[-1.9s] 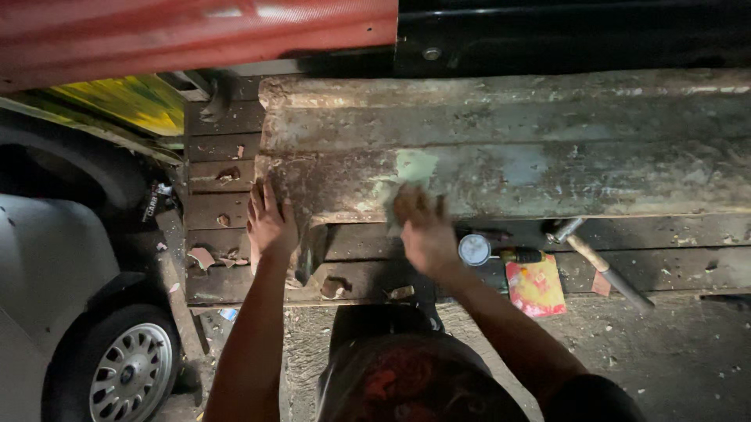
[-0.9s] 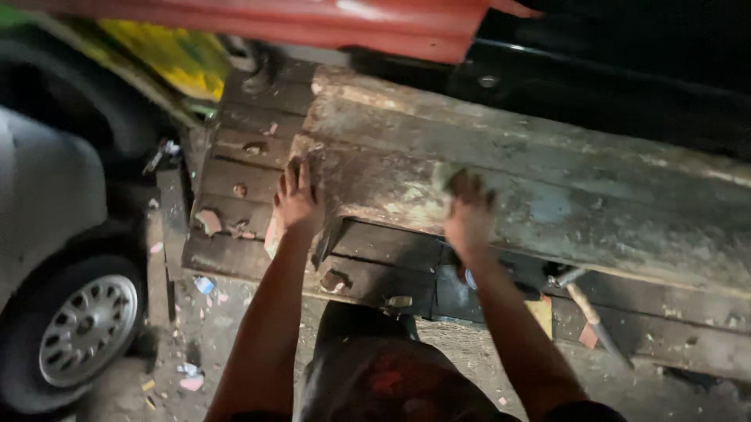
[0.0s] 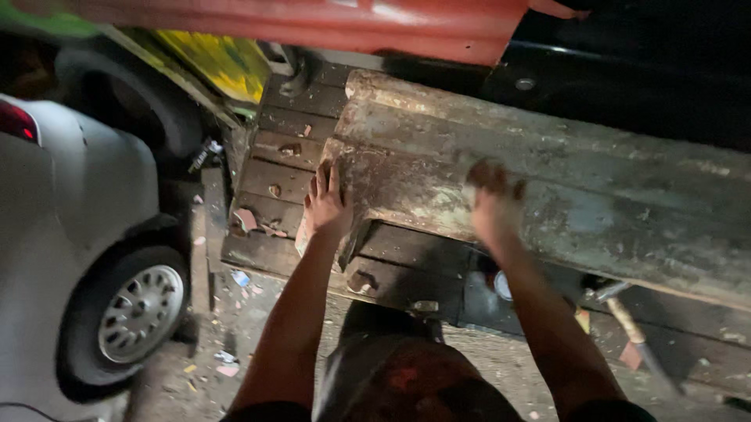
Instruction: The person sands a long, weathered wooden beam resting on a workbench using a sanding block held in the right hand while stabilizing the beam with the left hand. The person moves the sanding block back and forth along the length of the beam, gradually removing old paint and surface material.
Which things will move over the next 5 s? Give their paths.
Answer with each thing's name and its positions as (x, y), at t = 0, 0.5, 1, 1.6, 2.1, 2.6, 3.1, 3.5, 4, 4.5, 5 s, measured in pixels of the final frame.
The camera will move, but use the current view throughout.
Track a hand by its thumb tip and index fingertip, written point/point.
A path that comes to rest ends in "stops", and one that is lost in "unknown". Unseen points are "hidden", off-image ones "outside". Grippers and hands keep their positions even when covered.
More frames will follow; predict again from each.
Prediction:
small dark sanding block: (486, 176) (460, 201) (451, 217) (427, 206) (420, 226) (406, 213) (407, 214) (386, 212) (450, 216) (457, 207) (454, 187)
left hand: (350, 191)/(332, 160) (346, 196)/(326, 165) (348, 197)/(328, 168) (346, 198)/(328, 168) (350, 200)/(331, 171) (351, 203)/(331, 176) (354, 199)/(333, 172) (345, 201)/(324, 173) (343, 205)/(323, 175) stops
right hand: (477, 190)/(478, 167) (455, 220)/(446, 198) (448, 228)/(440, 221) (429, 225)/(422, 196) (416, 250)/(414, 219) (399, 236)/(398, 205) (402, 243)/(399, 211) (379, 226)/(377, 208) (441, 233)/(445, 211) (457, 219)/(456, 211) (438, 185)/(447, 193)

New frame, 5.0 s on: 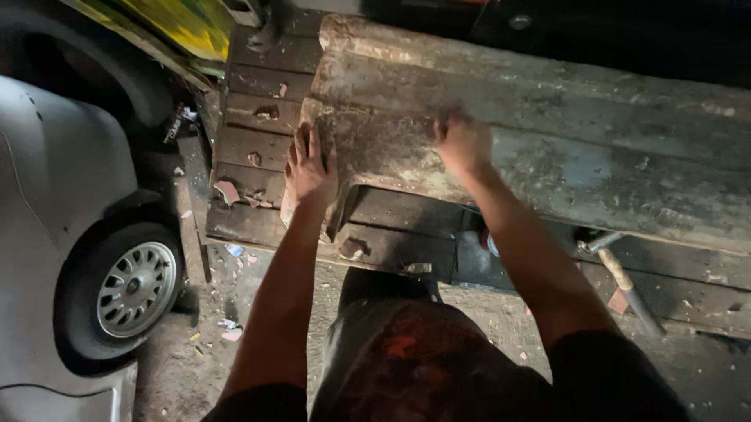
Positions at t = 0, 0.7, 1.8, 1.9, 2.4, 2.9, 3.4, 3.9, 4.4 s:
small dark sanding block: (453, 123) (417, 167) (429, 153) (437, 126) (433, 123) (395, 165) (387, 170) (401, 172) (444, 175)
right hand: (435, 122)/(445, 131) (403, 170)/(410, 164) (410, 149)/(421, 144) (420, 119)/(428, 130) (419, 122)/(426, 117) (378, 169)/(390, 166) (375, 177)/(376, 173) (384, 170)/(398, 178) (428, 179)/(439, 186)

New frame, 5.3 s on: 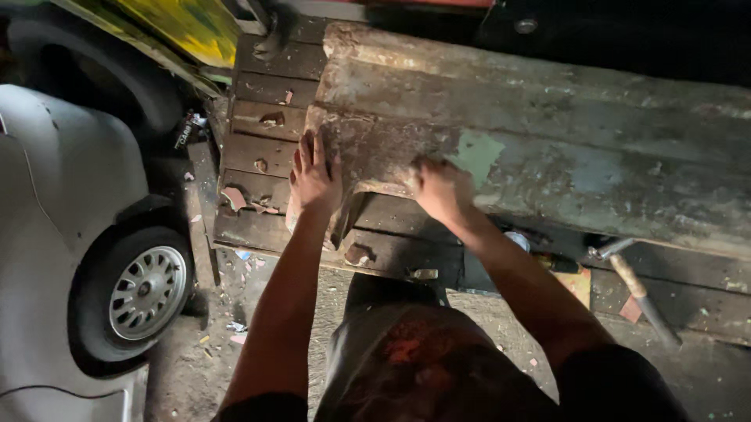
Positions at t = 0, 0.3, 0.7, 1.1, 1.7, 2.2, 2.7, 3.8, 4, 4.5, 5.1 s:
small dark sanding block: (426, 171) (460, 130) (455, 119) (423, 161) (420, 182) (430, 193) (432, 174) (479, 180) (558, 172) (517, 164) (546, 187)
left hand: (338, 158)/(315, 128) (340, 160)/(315, 129) (340, 162)/(317, 132) (341, 163)/(317, 133) (343, 165)/(319, 135) (342, 166)/(318, 133) (337, 163)/(314, 131) (330, 154)/(308, 125) (332, 153)/(311, 123) (355, 165)/(335, 127) (393, 188)/(393, 145)
right hand: (413, 167)/(425, 166) (446, 118)/(454, 123) (437, 118)/(447, 127) (402, 153)/(415, 156) (409, 182)/(414, 179) (413, 198)/(423, 193) (420, 181)/(423, 176) (468, 178)/(480, 177) (551, 162)/(562, 164) (511, 149)/(520, 160) (540, 184)/(545, 173)

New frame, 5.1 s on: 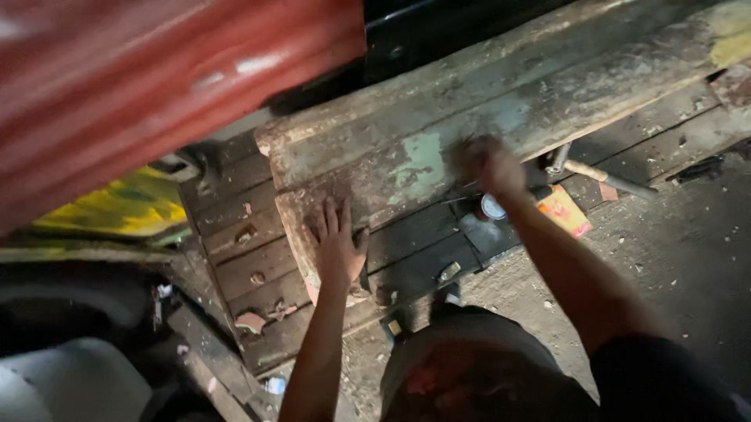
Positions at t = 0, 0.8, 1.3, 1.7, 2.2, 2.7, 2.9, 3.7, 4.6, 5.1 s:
small dark sanding block: (475, 156) (583, 115) (527, 142) (502, 178) (519, 158) (501, 133) (523, 153) (524, 137) (502, 134) (496, 128)
left hand: (366, 232)/(344, 199) (445, 170)/(421, 141) (426, 191)/(409, 158) (422, 195)/(405, 167) (423, 196)/(407, 171) (434, 190)/(416, 166) (439, 184)/(420, 161) (446, 171)/(422, 148) (440, 175)/(419, 146) (443, 177)/(421, 148)
right hand: (469, 156)/(467, 147) (563, 124)/(565, 100) (511, 155)/(520, 117) (502, 201)/(493, 171) (516, 178)/(504, 153) (498, 154)/(491, 130) (521, 172)/(510, 147) (514, 148)/(510, 129) (494, 147)/(491, 126) (484, 138)/(482, 114)

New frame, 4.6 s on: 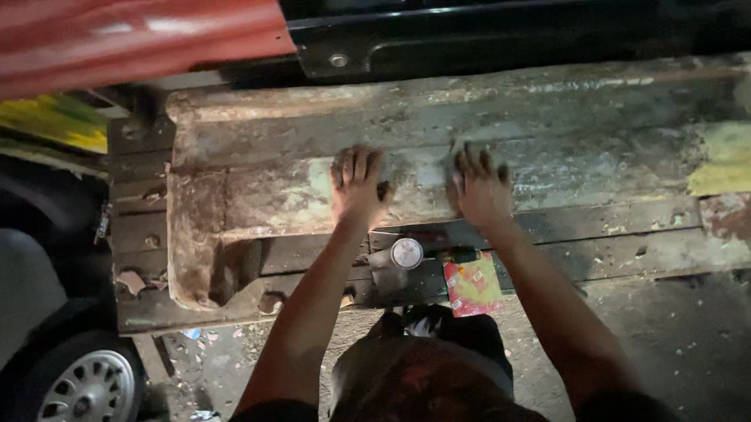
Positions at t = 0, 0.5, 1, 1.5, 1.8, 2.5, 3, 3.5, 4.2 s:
small dark sanding block: (469, 168) (465, 159) (473, 163) (481, 198) (475, 172) (471, 170) (475, 163) (481, 170) (481, 160)
right hand: (455, 179)/(462, 155) (448, 165)/(456, 138) (455, 170)/(462, 145) (467, 210)/(468, 180) (457, 183)/(465, 157) (454, 180)/(462, 153) (459, 176)/(466, 147) (466, 181)/(471, 155) (467, 166)/(474, 144)

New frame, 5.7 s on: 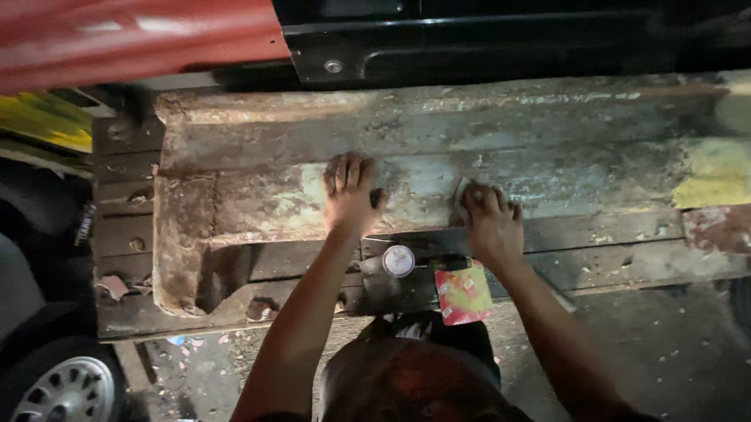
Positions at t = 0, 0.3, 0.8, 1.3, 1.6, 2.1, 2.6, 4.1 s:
small dark sanding block: (479, 199) (466, 169) (463, 176) (465, 202) (453, 196) (458, 199) (476, 198) (526, 187)
left hand: (382, 195)/(369, 160) (375, 197)/(363, 159) (375, 195)/(362, 160) (379, 199)/(366, 162) (381, 196)/(368, 160) (380, 198)/(366, 161) (379, 194)/(367, 160) (426, 177)/(407, 142)
right hand: (462, 213)/(467, 192) (449, 175)/(456, 156) (447, 185)/(449, 160) (454, 222)/(453, 187) (438, 212)/(441, 181) (447, 217)/(450, 187) (457, 212)/(459, 180) (518, 210)/(511, 199)

